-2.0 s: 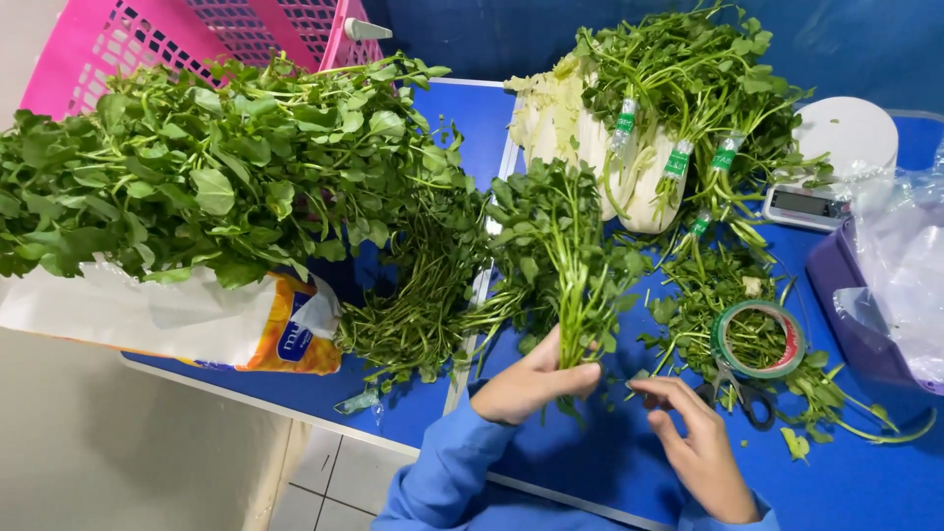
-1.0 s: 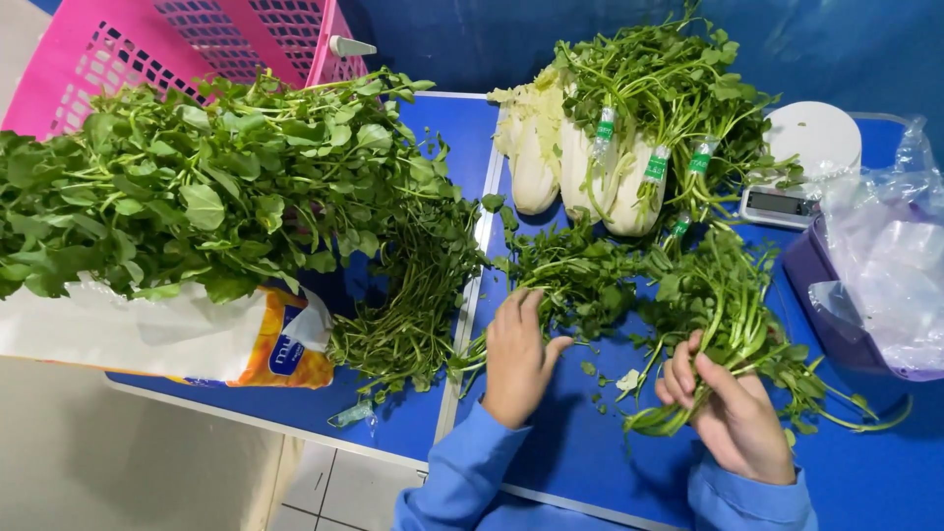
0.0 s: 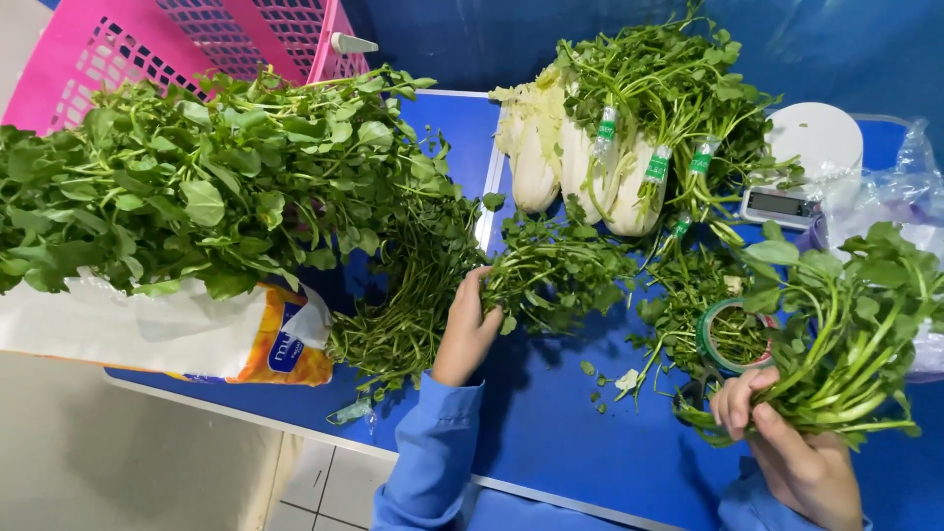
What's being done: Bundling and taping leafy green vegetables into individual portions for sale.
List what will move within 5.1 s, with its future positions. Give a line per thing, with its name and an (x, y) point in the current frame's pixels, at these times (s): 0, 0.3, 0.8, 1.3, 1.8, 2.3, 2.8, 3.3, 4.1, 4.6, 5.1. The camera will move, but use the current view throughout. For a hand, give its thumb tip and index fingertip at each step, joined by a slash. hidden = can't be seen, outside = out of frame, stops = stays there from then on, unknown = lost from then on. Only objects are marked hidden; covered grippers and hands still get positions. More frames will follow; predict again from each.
bunch of watercress: (833, 339) (827, 336) (815, 333) (681, 316) (613, 309) (566, 301) (575, 313) (543, 307) (545, 277) (568, 242) (570, 224)
loose watercress sprigs: (553, 276) (488, 209) (494, 244) (470, 250) stops
roll of green tape: (737, 336) (737, 336) (737, 336) (737, 336) (737, 336) (737, 336) (737, 336) (737, 336) (728, 335) (633, 329) (623, 292)
left hand: (496, 309)/(492, 271) (451, 280)/(428, 246) (487, 303)/(455, 268) (600, 400)/(622, 348) (624, 392)/(637, 376) (608, 364)/(620, 353) (617, 386)/(634, 366) (583, 345)/(593, 362) (581, 306)/(562, 341) (620, 256)/(599, 277) (612, 214)/(617, 229)
right hand: (765, 402)/(747, 385) (759, 398)/(744, 384) (744, 397)/(732, 384) (627, 404)/(620, 392) (599, 404)/(598, 375) (597, 398)/(589, 393) (607, 399)/(596, 395) (608, 409)/(597, 372) (688, 363)/(710, 340) (616, 375)/(618, 351) (586, 335)/(604, 324)

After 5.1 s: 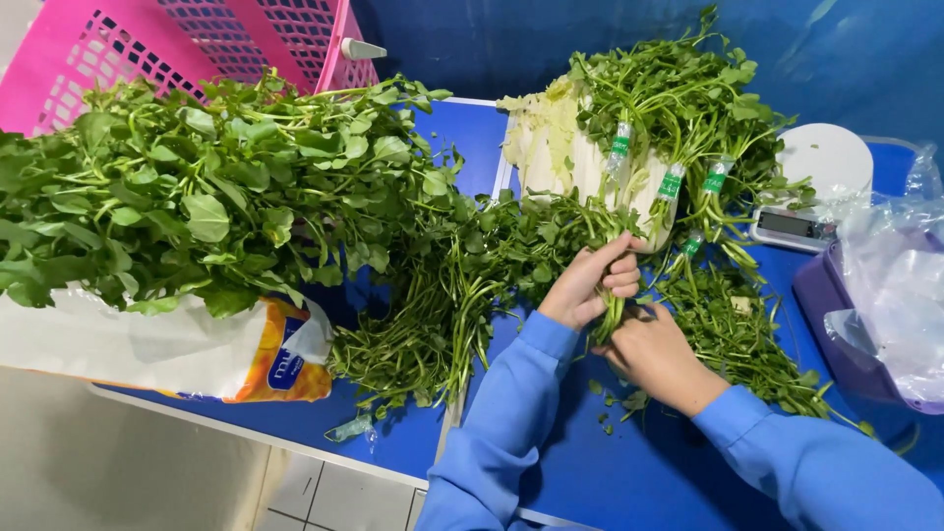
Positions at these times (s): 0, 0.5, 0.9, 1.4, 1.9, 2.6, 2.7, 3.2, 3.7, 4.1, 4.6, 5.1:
bunch of watercress: (587, 243) (589, 264) (599, 280) (626, 292) (614, 304) (586, 304) (581, 296) stops
roll of green tape: (637, 313) (646, 348) stops
clear plastic strip: hidden hidden hidden hidden hidden hidden hidden (879, 349) (871, 341) (900, 315) (882, 325) (934, 336)
left hand: (630, 235)/(636, 251) (621, 261)/(641, 298) (639, 312)/(657, 315) (608, 354)/(593, 308) (638, 380)/(646, 383) (619, 369)/(618, 397) (609, 361)/(597, 393) (610, 368)/(582, 381) (602, 371)/(573, 383) (596, 371)/(585, 388) stops
right hand: (598, 355)/(615, 344) (647, 346)/(633, 320) (601, 376)/(599, 358) (637, 366)/(624, 342) (630, 379)/(616, 355) (672, 402)/(655, 373) (755, 384)/(749, 356) (865, 335)/(869, 338) (877, 328)/(885, 322) (903, 310)/(907, 294) (844, 328)/(893, 298) (925, 317)/(927, 330)

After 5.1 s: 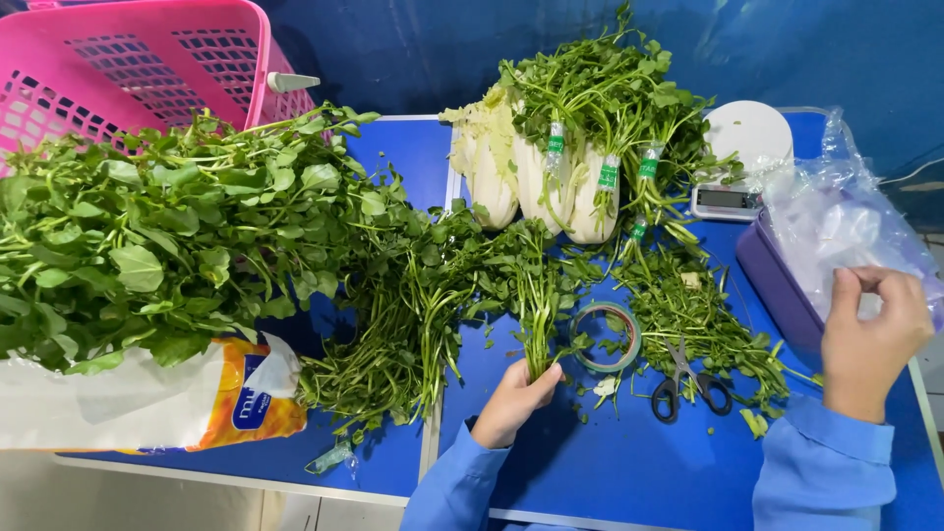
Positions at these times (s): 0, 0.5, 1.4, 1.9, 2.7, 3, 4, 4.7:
bunch of watercress: (534, 298) (537, 299) (545, 308) (534, 303) (525, 302) (524, 299) (543, 291) (564, 279)
clear plastic strip: (855, 288) (817, 289) (616, 379) (615, 351) (613, 367) (602, 390) (636, 359) (688, 337)
crumpled clear plastic piece: hidden (714, 270) (682, 284) stops
left hand: (558, 365)/(555, 382) (560, 365)/(554, 382) (586, 391)/(581, 379) (570, 372)/(556, 382) (549, 363)/(523, 385) (542, 363)/(518, 381) (552, 354)/(534, 349) (572, 343)/(527, 277)
right hand: (846, 271)/(849, 283) (930, 291)/(901, 292) (641, 358)/(646, 351) (659, 357)/(661, 355) (649, 376)/(715, 316) (670, 361)/(664, 355) (711, 355)/(707, 349) (769, 339)/(768, 340)

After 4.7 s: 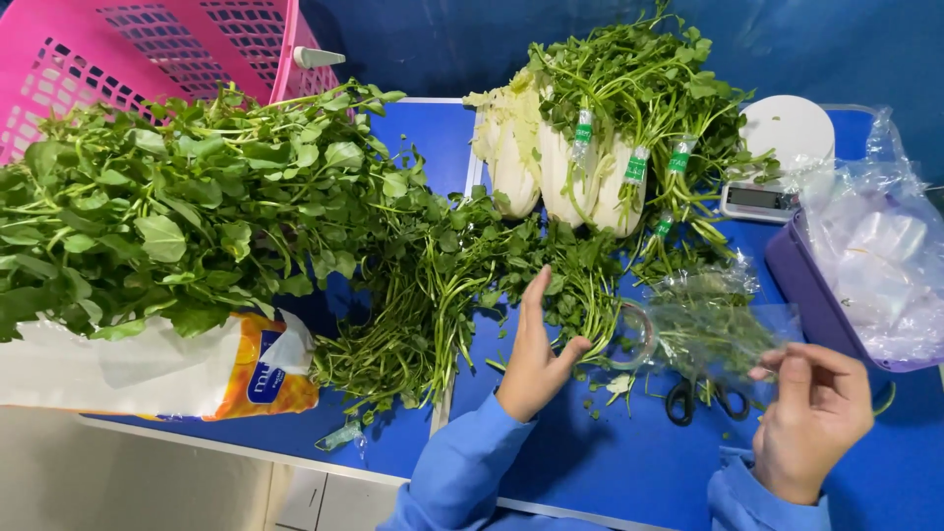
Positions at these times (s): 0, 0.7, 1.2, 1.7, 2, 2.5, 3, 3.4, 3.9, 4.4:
clear plastic strip: (708, 339) (676, 298) (660, 323) (654, 298) (671, 285) (687, 305) (686, 311) (684, 313) (673, 334) (671, 296)
left hand: (587, 339)/(544, 270) (610, 272)/(605, 206) (595, 284)/(602, 270) (558, 257)/(571, 255) (584, 271)/(577, 223) (556, 259)/(560, 234) (531, 277)/(545, 279) (548, 275)/(567, 271) (536, 288)/(555, 294) (553, 251)/(546, 253)
right hand: (795, 347)/(794, 347) (831, 299)/(839, 302) (748, 322)/(766, 303) (777, 311)/(781, 263) (789, 282)/(791, 276) (818, 312)/(784, 310) (821, 342)/(797, 331) (826, 328)/(797, 329) (845, 372)/(810, 343) (838, 327)/(804, 317)

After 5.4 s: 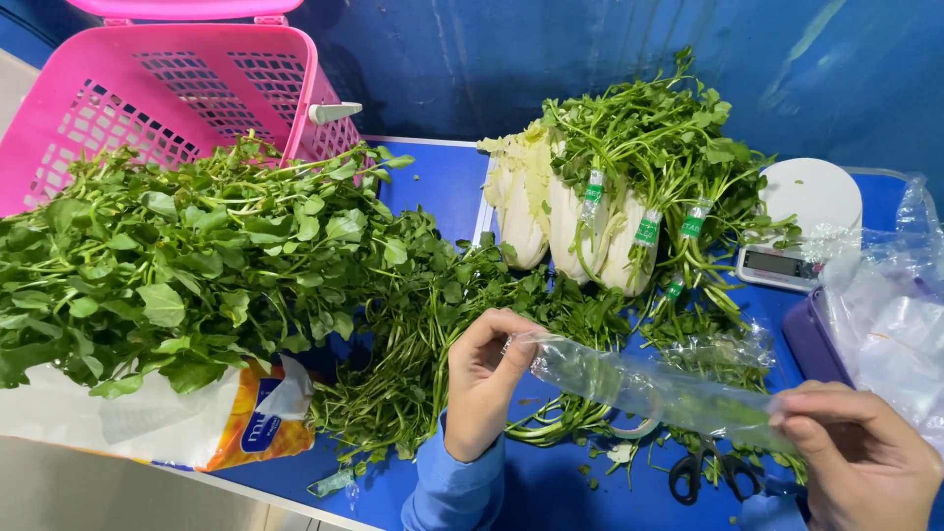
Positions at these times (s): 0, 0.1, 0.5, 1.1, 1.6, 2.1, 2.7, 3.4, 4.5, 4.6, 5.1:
clear plastic strip: (656, 391) (652, 389) (659, 389) (651, 366) (663, 374) (666, 393) (677, 410) (682, 382) (672, 427) (672, 432) (664, 401)
left hand: (530, 336)/(541, 337) (531, 334)/(542, 336) (534, 333)/(552, 329) (520, 324)/(517, 347) (539, 333)/(537, 320) (529, 341)/(528, 310) (545, 362)/(557, 343) (544, 360)/(545, 368) (541, 367)/(584, 363) (540, 371)/(586, 360) (541, 353)/(573, 342)
right hand: (789, 404)/(792, 392) (781, 402)/(788, 392) (797, 386)/(792, 389) (808, 373)/(793, 377) (812, 378)/(829, 359) (742, 446)/(807, 340) (787, 469)/(770, 418) (833, 420)/(824, 421) (783, 471)/(783, 417) (758, 471)/(765, 422) (742, 445)/(725, 427)

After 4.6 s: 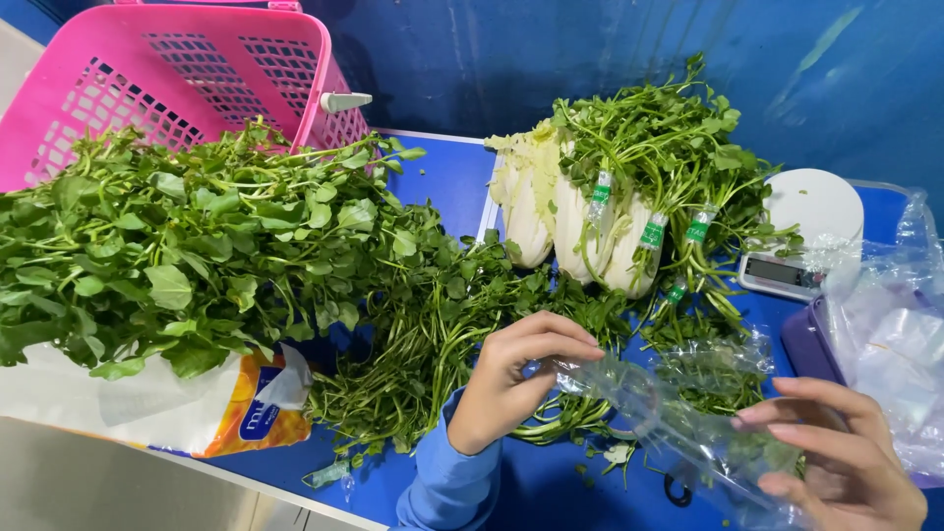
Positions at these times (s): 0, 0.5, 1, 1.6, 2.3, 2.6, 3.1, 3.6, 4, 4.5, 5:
clear plastic strip: (679, 432) (672, 401) (687, 393) (678, 397) (671, 390) (673, 391) (669, 399) (682, 382) (681, 375) (689, 387) (690, 387)
left hand: (548, 367)/(597, 358) (550, 350)/(583, 339) (574, 350)/(589, 342) (566, 350)/(581, 346) (562, 356)/(583, 362) (572, 355)/(591, 356) (549, 370)/(601, 350) (569, 344)/(576, 319) (568, 339)/(574, 316) (573, 341)/(585, 342) (586, 348)/(594, 347)
right hand: (761, 473)/(771, 425) (746, 447)/(730, 429) (805, 430)/(780, 415) (802, 451)/(781, 445) (799, 432)/(786, 423) (805, 422)/(795, 422) (766, 442)/(781, 379) (790, 403)/(838, 363) (820, 391)/(825, 384) (845, 398)/(830, 388) (841, 388)/(839, 380)

